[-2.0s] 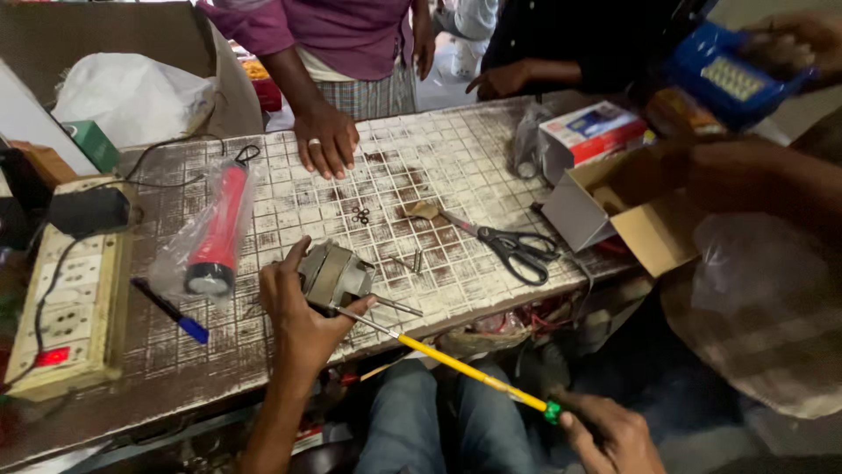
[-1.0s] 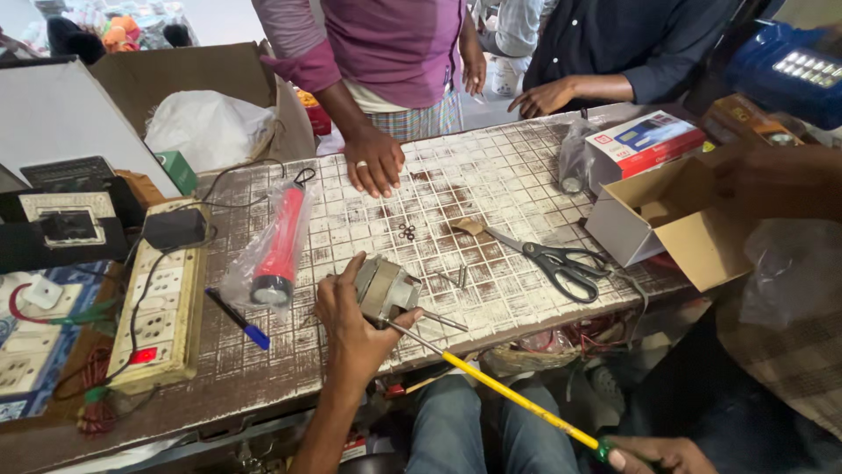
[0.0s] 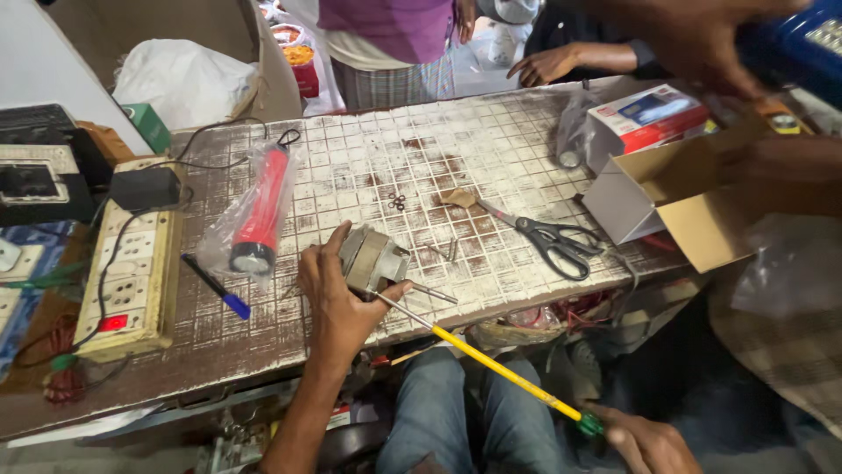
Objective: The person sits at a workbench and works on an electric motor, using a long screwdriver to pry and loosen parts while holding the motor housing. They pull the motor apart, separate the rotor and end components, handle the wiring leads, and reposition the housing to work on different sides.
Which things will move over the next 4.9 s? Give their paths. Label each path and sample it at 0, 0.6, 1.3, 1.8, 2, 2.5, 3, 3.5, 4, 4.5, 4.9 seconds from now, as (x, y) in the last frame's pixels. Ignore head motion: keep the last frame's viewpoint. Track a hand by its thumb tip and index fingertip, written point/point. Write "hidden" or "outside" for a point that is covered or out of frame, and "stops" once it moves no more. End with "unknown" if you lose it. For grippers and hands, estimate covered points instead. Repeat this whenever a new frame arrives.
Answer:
long yellow screwdriver with green handle: (507, 374) (523, 374) (525, 367) (514, 370) (512, 362) (535, 370) (532, 359) (534, 363) (532, 359) (544, 356) (550, 350)
left hand: (409, 288)/(343, 224) (413, 290)/(345, 228) (411, 292)/(343, 228) (411, 291)/(342, 228) (410, 292)/(343, 229) (386, 298)/(380, 291) (384, 303)/(381, 292) (383, 301)/(380, 290) (382, 303)/(377, 294) (373, 306)/(377, 295) (371, 304)/(374, 295)
right hand: (597, 432)/(594, 401) (621, 431)/(606, 407) (615, 429)/(612, 389) (606, 434)/(604, 395) (606, 435)/(600, 397) (619, 428)/(628, 401) (623, 423)/(629, 396) (620, 425)/(626, 419) (621, 430)/(634, 405) (641, 421)/(629, 400) (648, 418)/(644, 374)

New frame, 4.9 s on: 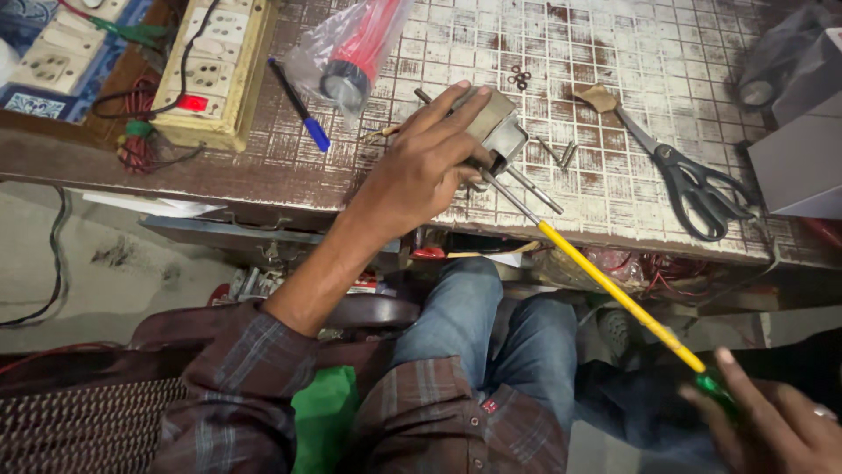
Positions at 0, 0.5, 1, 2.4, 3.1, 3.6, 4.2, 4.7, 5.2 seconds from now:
long yellow screwdriver with green handle: (621, 296) (621, 301) (613, 289) (619, 303) (608, 303) (602, 301) (568, 289) hidden hidden
left hand: (465, 172)/(476, 162) (467, 175)/(480, 164) (468, 173)/(476, 160) (491, 169)/(462, 89) (492, 171)/(461, 89) (491, 173)/(456, 85) (482, 173)/(452, 82) unknown
right hand: (705, 396)/(727, 354) (713, 407)/(724, 381) (716, 400)/(727, 359) (697, 391)/(708, 378) (682, 395)/(702, 373) (698, 386)/(694, 368) (623, 342)/(635, 322) outside outside

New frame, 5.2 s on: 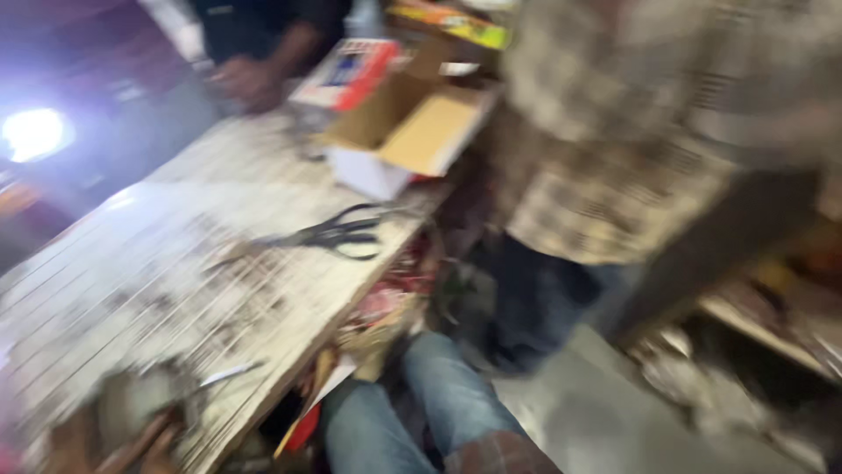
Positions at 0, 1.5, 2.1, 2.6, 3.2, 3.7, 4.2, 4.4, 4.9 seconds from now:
long yellow screwdriver with green handle: hidden (241, 262) (241, 262) (271, 260) (429, 307) (418, 324) stops
silver motor end cover: hidden (145, 352) (151, 352) (150, 360) (158, 366) (163, 367) stops
right hand: (816, 199)/(822, 194) (204, 367)/(183, 353) (196, 372)/(184, 359) (332, 276)/(336, 238) (509, 297)/(497, 278) (496, 308)/(492, 297) stops

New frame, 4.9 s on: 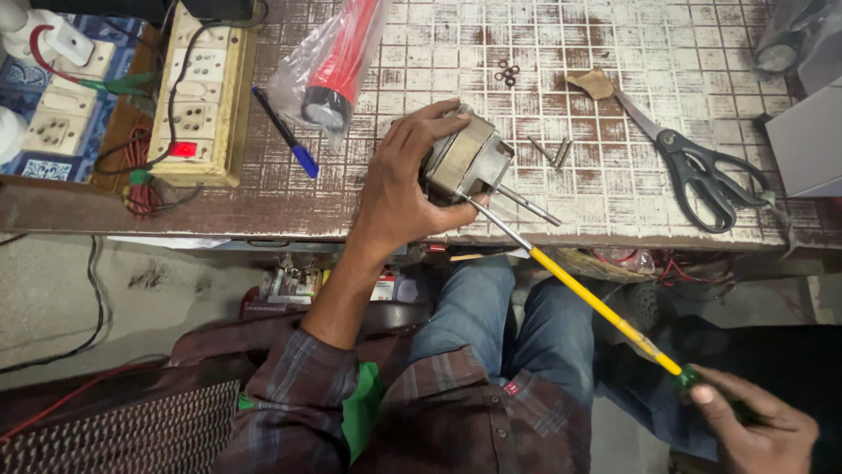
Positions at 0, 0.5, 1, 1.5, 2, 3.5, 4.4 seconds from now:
long yellow screwdriver with green handle: (605, 311) (632, 302) (633, 318) (622, 312) (606, 310) (612, 142) (617, 154)
left hand: (481, 201)/(464, 120) (476, 201)/(464, 117) (481, 201)/(468, 118) (478, 203)/(467, 117) (479, 200)/(468, 118) (453, 187)/(413, 113) (470, 184)/(455, 118)
right hand: (699, 390)/(703, 376) (728, 382)/(733, 350) (734, 394)/(737, 361) (734, 391)/(728, 365) (688, 382)/(707, 349) (642, 203)/(663, 187) (476, 210)/(483, 188)

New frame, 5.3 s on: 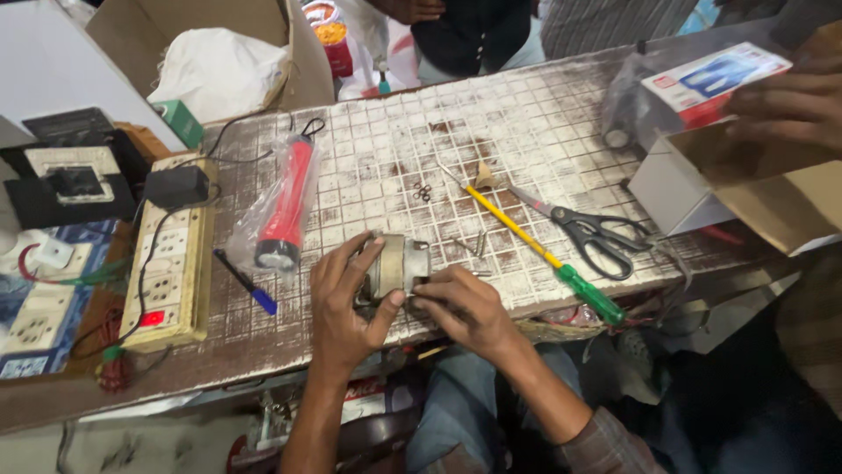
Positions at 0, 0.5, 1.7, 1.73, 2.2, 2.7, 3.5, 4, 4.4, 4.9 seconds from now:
silver motor end cover: (417, 266) (413, 267) (416, 266) (415, 266) (422, 269) (422, 268) (417, 278) (416, 276) (414, 274) (399, 271)
thin metal motor bolt: hidden (422, 295) (420, 296) (419, 297) (419, 298) (419, 297) (497, 279) (464, 223) stops
brown paper scrap: (484, 175) (484, 175) (484, 175) (484, 175) (484, 175) (484, 175) (484, 175) (484, 175) (484, 175) (360, 138)
left hand: (406, 291)/(380, 239) (406, 293)/(379, 240) (406, 292)/(382, 240) (405, 292)/(381, 240) (407, 292)/(385, 242) (405, 291)/(384, 242) (401, 298)/(377, 247) (405, 301)/(380, 244) (408, 303)/(373, 241) (379, 298)/(359, 244)
right hand: (421, 308)/(422, 287) (426, 305)/(431, 286) (426, 305)/(434, 286) (425, 305)/(433, 287) (427, 305)/(432, 290) (429, 303)/(435, 291) (496, 276)/(499, 266) (465, 232)/(470, 221) (439, 161)/(443, 146) (339, 149)/(345, 137)

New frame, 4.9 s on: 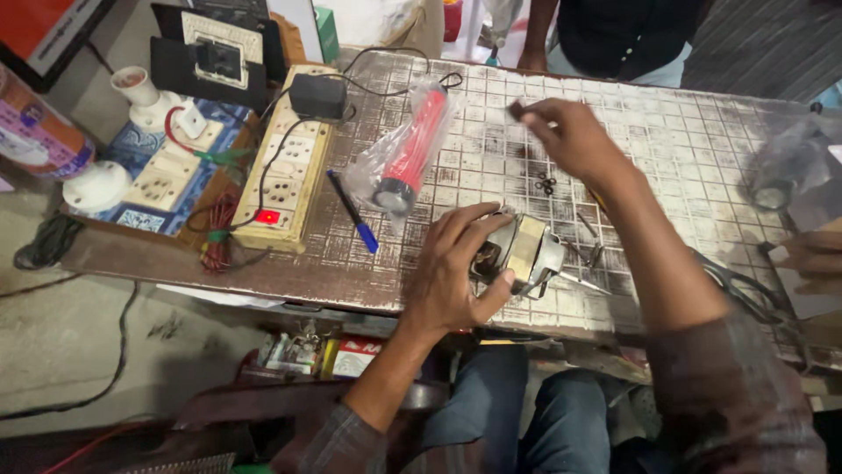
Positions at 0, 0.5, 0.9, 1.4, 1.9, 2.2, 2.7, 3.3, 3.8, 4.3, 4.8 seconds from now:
electric motor with shaft: (524, 252) (527, 260) (521, 268) (522, 256) (510, 253) (506, 252) (500, 254) (499, 254) (508, 257) (520, 259) (527, 264)
silver motor end cover: (549, 259) (552, 268) (553, 283) (550, 270) (562, 272) (641, 291) (662, 251) stops
brown paper scrap: (517, 111) (448, 199) stops
left hand: (505, 277)/(504, 217) (513, 289)/(514, 225) (501, 324)/(523, 218) (509, 300)/(542, 219) (502, 294)/(526, 216) (497, 295)/(520, 216) (481, 298)/(526, 218) (481, 298)/(530, 220) (481, 316)/(515, 215) (491, 300)/(521, 224) (496, 306)/(526, 227)
right hand: (505, 114)/(507, 104) (549, 280)/(568, 214) (525, 324)/(564, 240) (527, 310)/(560, 234) (552, 315)/(578, 242) (617, 330)/(634, 269) (636, 284)/(699, 235) (550, 329)/(585, 275) (505, 310)/(529, 212) (513, 301)/(535, 223) (519, 306)/(545, 227)

